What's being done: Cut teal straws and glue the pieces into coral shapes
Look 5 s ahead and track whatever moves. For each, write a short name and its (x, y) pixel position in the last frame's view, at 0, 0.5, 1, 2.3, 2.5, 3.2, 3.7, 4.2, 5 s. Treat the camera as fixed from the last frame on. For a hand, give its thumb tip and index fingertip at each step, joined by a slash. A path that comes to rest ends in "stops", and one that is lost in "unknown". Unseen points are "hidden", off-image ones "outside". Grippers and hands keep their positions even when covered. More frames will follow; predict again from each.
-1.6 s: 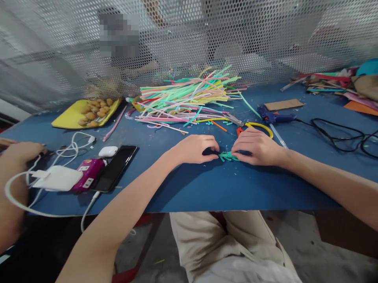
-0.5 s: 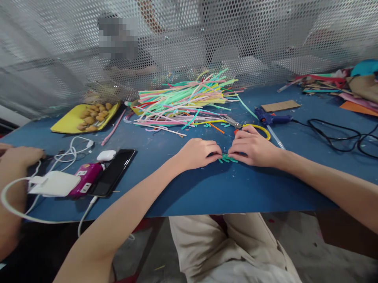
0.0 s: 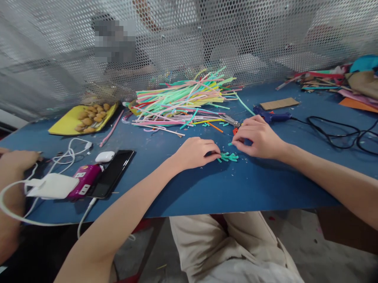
teal branched coral piece: (228, 157) (228, 157) (222, 160) (225, 136) (226, 133) (235, 119) (242, 111) (233, 122) (225, 132)
left hand: (220, 156)/(217, 155) (215, 142)/(213, 142) (216, 152)/(213, 151) (207, 139)/(208, 139) (209, 138)/(211, 137) (201, 129)/(202, 128) (193, 126)/(194, 125) (194, 128)/(195, 128) (203, 133)/(203, 133)
right hand: (234, 142)/(236, 144) (230, 148)/(227, 145) (226, 161)/(220, 157) (240, 138)/(240, 138) (240, 136)/(240, 136) (251, 118)/(250, 119) (256, 111)/(256, 112) (247, 123)/(246, 124) (240, 135)/(239, 134)

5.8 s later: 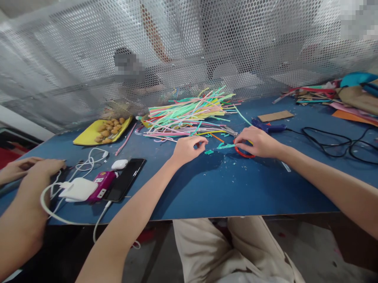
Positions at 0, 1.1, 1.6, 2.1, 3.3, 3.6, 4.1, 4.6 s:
teal branched coral piece: (225, 146) (225, 147) (225, 147) (223, 149) (222, 151) (222, 152) (225, 163) (225, 163)
left hand: (203, 144)/(207, 144) (205, 145)/(207, 146) (204, 146)/(207, 147) (206, 146)/(207, 147) (207, 147)/(210, 147) (207, 147)/(210, 146) (219, 146)/(223, 146) (225, 153)/(231, 147)
right hand: (238, 146)/(237, 147) (237, 148)/(236, 149) (237, 148)/(236, 149) (234, 150)/(234, 151) (235, 151)/(235, 152) (235, 153)/(235, 154) (231, 147)/(229, 146) (233, 148)/(232, 148)

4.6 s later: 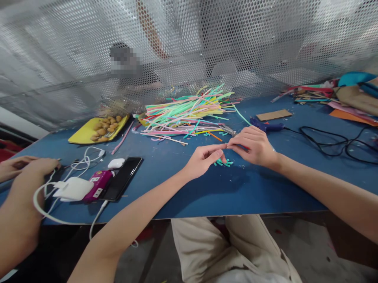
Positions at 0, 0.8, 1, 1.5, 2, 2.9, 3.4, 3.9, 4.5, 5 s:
left hand: (223, 152)/(229, 146) (219, 155)/(230, 148) (218, 153)/(229, 147) (218, 153)/(229, 148) (213, 149)/(228, 147) (216, 154)/(230, 147) (215, 154)/(229, 146) (216, 155)/(227, 147) (219, 157)/(227, 148) (219, 157)/(227, 148)

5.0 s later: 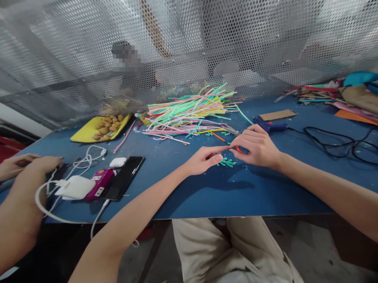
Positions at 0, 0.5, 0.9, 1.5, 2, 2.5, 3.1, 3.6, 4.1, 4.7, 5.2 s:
teal branched coral piece: (226, 162) (226, 162) (226, 162) (226, 162) (226, 162) (226, 162) (226, 162) (224, 161) (224, 162) (226, 159) (228, 153)
left hand: (223, 157)/(230, 148) (223, 158)/(230, 149) (223, 159)/(230, 149) (224, 160)/(231, 150) (225, 161)/(231, 149) (224, 161)/(230, 150) (224, 154)/(224, 153) (219, 153)/(217, 152) (215, 157)/(217, 155) (215, 158)/(212, 159) (215, 154)/(213, 155)
right hand: (233, 149)/(233, 148) (234, 146)/(233, 147) (233, 146)/(232, 146) (234, 146)/(232, 146) (234, 145)/(232, 146) (233, 147)/(232, 146) (232, 150)/(231, 149) (232, 162)/(227, 159) (234, 164)/(235, 159) (234, 167)/(238, 161) (236, 154)/(237, 153)

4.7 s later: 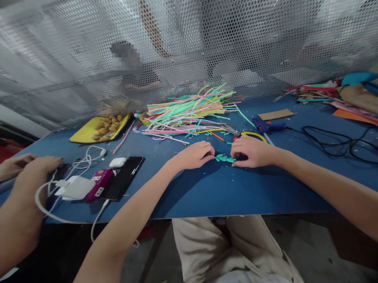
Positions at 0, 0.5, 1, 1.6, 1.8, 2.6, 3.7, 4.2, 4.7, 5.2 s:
teal branched coral piece: (225, 158) (227, 152) (227, 153) (226, 148) (226, 146) (225, 147) (224, 151) (223, 153) stops
left hand: (214, 157)/(212, 158) (214, 154)/(213, 155) (215, 155)/(213, 155) (214, 152)/(212, 152) (214, 149)/(213, 148) (215, 150)/(215, 148) (216, 153)/(215, 153) (198, 129)/(183, 112) (197, 148)/(191, 145) (145, 186)/(140, 185)
right hand: (233, 167)/(237, 160) (235, 153)/(236, 153) (234, 157)/(234, 154) (234, 152)/(233, 149) (234, 148)/(234, 147) (232, 150)/(236, 149) (232, 155)/(235, 155) (231, 156)/(238, 156) stops

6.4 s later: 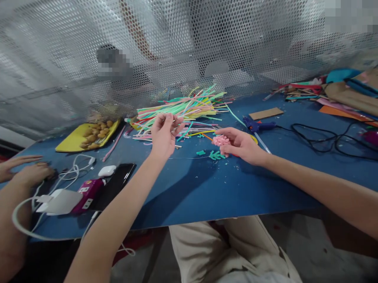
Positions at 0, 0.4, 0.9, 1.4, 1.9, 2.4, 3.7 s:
pink coral piece: (221, 141) (220, 143) (221, 147) (219, 146) (218, 148) (215, 145) (214, 148)
left hand: (173, 113)/(171, 119) (199, 146)/(197, 130) (208, 151)/(209, 147) (207, 150)/(210, 144) (210, 153)/(211, 144) (205, 149)/(208, 144) (209, 153)/(209, 145)
right hand: (221, 150)/(215, 135) (220, 152)/(216, 138) (223, 151)/(222, 142) (225, 152)/(219, 145) (226, 153)/(219, 150) (224, 151)/(220, 142) (223, 151)/(221, 149)

